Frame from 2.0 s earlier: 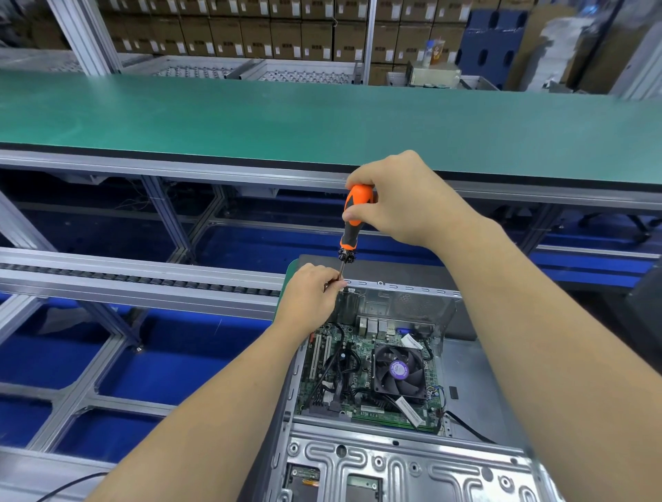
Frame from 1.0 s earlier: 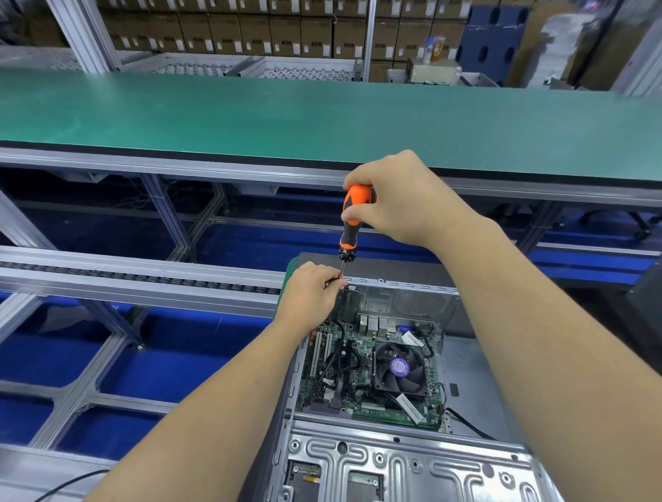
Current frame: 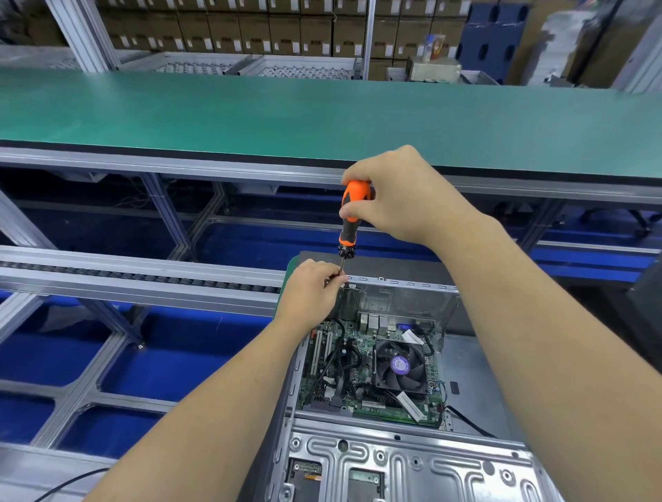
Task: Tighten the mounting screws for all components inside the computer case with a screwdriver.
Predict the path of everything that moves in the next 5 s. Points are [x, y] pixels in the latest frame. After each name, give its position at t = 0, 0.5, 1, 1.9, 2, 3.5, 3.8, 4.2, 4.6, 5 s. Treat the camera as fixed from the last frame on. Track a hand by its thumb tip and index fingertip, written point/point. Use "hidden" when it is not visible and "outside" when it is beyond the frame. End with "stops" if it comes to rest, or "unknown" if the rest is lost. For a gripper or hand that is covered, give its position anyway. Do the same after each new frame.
right hand: [336, 204]/[349, 193] [335, 203]/[349, 192] [337, 206]/[345, 191] [337, 216]/[365, 209] [335, 214]/[383, 208] [348, 206]/[353, 190] stops

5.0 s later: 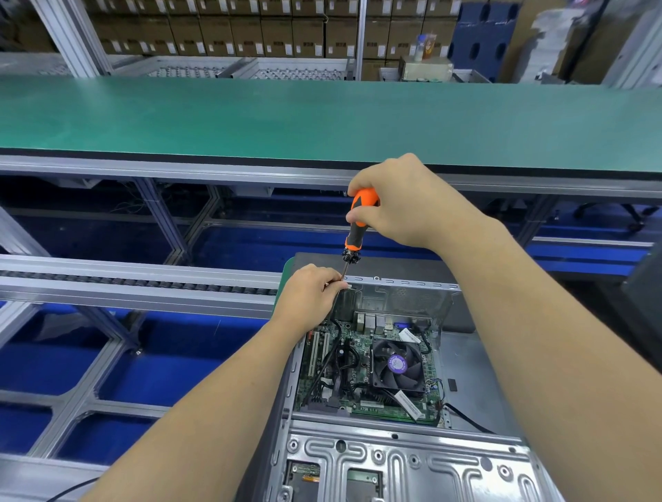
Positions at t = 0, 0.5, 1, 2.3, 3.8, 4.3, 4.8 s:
orange and black screwdriver: [351, 255] [350, 254] [350, 253] [344, 252] [344, 254] [345, 254] [337, 251]
right hand: [342, 208]/[347, 191] [341, 207]/[347, 193] [338, 209]/[350, 196] [348, 219]/[347, 196] [339, 221]/[336, 203] [343, 225]/[337, 200] [324, 210]/[331, 194]

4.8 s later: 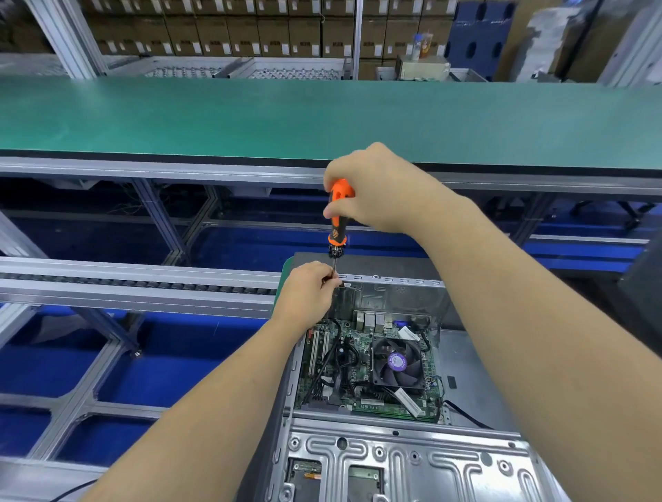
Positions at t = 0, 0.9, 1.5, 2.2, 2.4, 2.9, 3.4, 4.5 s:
right hand: [323, 208]/[330, 193] [328, 213]/[322, 192] [316, 211]/[325, 198] [328, 213]/[326, 191] [318, 212]/[339, 192] [320, 215]/[346, 201] [321, 218]/[354, 204] [329, 216]/[336, 197]

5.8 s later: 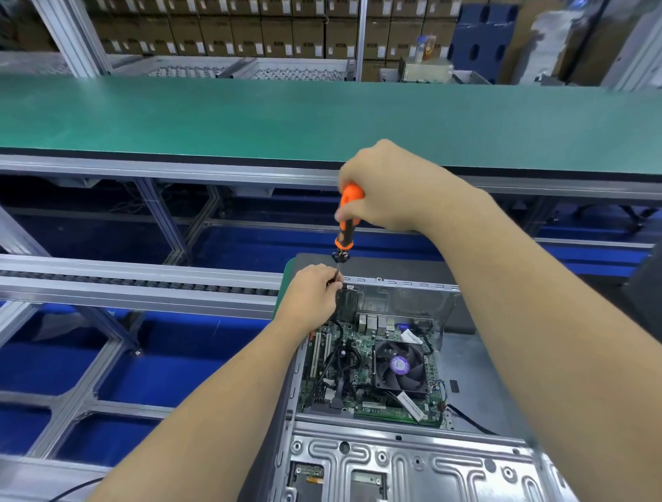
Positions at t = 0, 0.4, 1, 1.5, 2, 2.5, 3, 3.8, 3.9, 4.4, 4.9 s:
orange and black screwdriver: [340, 254] [339, 253] [340, 254] [338, 253] [343, 253] [403, 207] outside [659, 450] [633, 458] [618, 481] [618, 498]
left hand: [336, 281]/[339, 284] [336, 281]/[339, 285] [340, 280]/[337, 286] [337, 280]/[336, 285] [339, 278]/[339, 285] [362, 258]/[365, 265] [485, 207]/[479, 208] [552, 328]/[549, 314] [530, 334]/[522, 332] [514, 356]/[505, 354] [464, 349]/[456, 360]
right hand: [331, 217]/[353, 205] [325, 223]/[346, 200] [315, 219]/[364, 200] [330, 217]/[337, 197] [337, 213]/[337, 187] [409, 123]/[417, 79] outside [574, 476]/[586, 492] [564, 488]/outside outside [574, 455]/[570, 439]

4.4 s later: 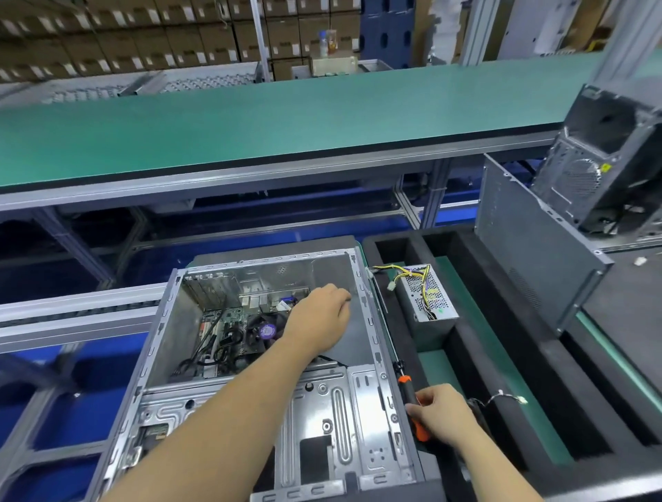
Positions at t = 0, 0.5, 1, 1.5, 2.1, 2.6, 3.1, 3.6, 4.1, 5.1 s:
orange and black screwdriver: [400, 372] [389, 382] stops
open metal computer case: [267, 373] [267, 373] [279, 371] [247, 366] [247, 365] [246, 342] [248, 343] [255, 317] [256, 322] [269, 326]
left hand: [346, 300]/[348, 301] [302, 303]/[302, 314] [169, 325]/[159, 336] [177, 286]/[186, 272] [242, 296]/[208, 271] [254, 280]/[266, 237] [242, 295]/[231, 260] [273, 273]/[289, 252] [303, 290]/[295, 263] [304, 347]/[298, 327]
right hand: [406, 412]/[421, 425] [407, 367]/[410, 357] [336, 267]/[341, 247] [366, 293]/[370, 294] [329, 283]/[336, 290] [353, 338]/[361, 340] [326, 248]/[343, 252] [345, 315]/[368, 326] [344, 299]/[362, 302] [359, 300]/[376, 289]

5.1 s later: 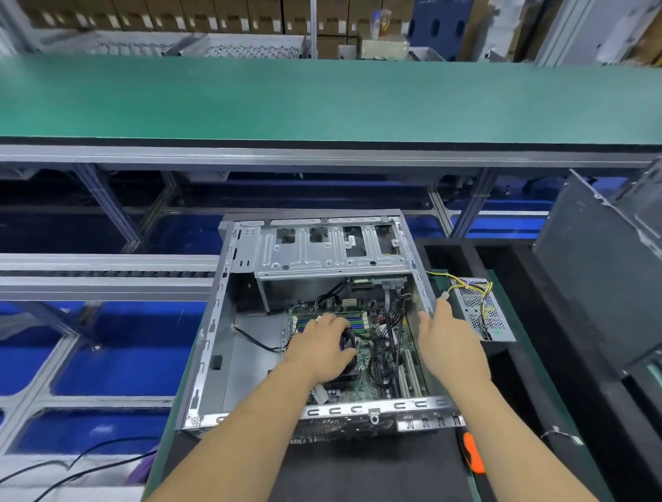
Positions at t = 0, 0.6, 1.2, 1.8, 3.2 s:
orange and black screwdriver: [464, 433] [464, 433] [467, 397] [399, 372] outside
left hand: [355, 349]/[347, 326] [372, 315]/[371, 316] [409, 329]/[410, 333] [327, 311]/[331, 329] outside
right hand: [424, 311]/[440, 301] [461, 342]/[454, 359] [465, 412]/[470, 412] [383, 357]/[392, 367] outside

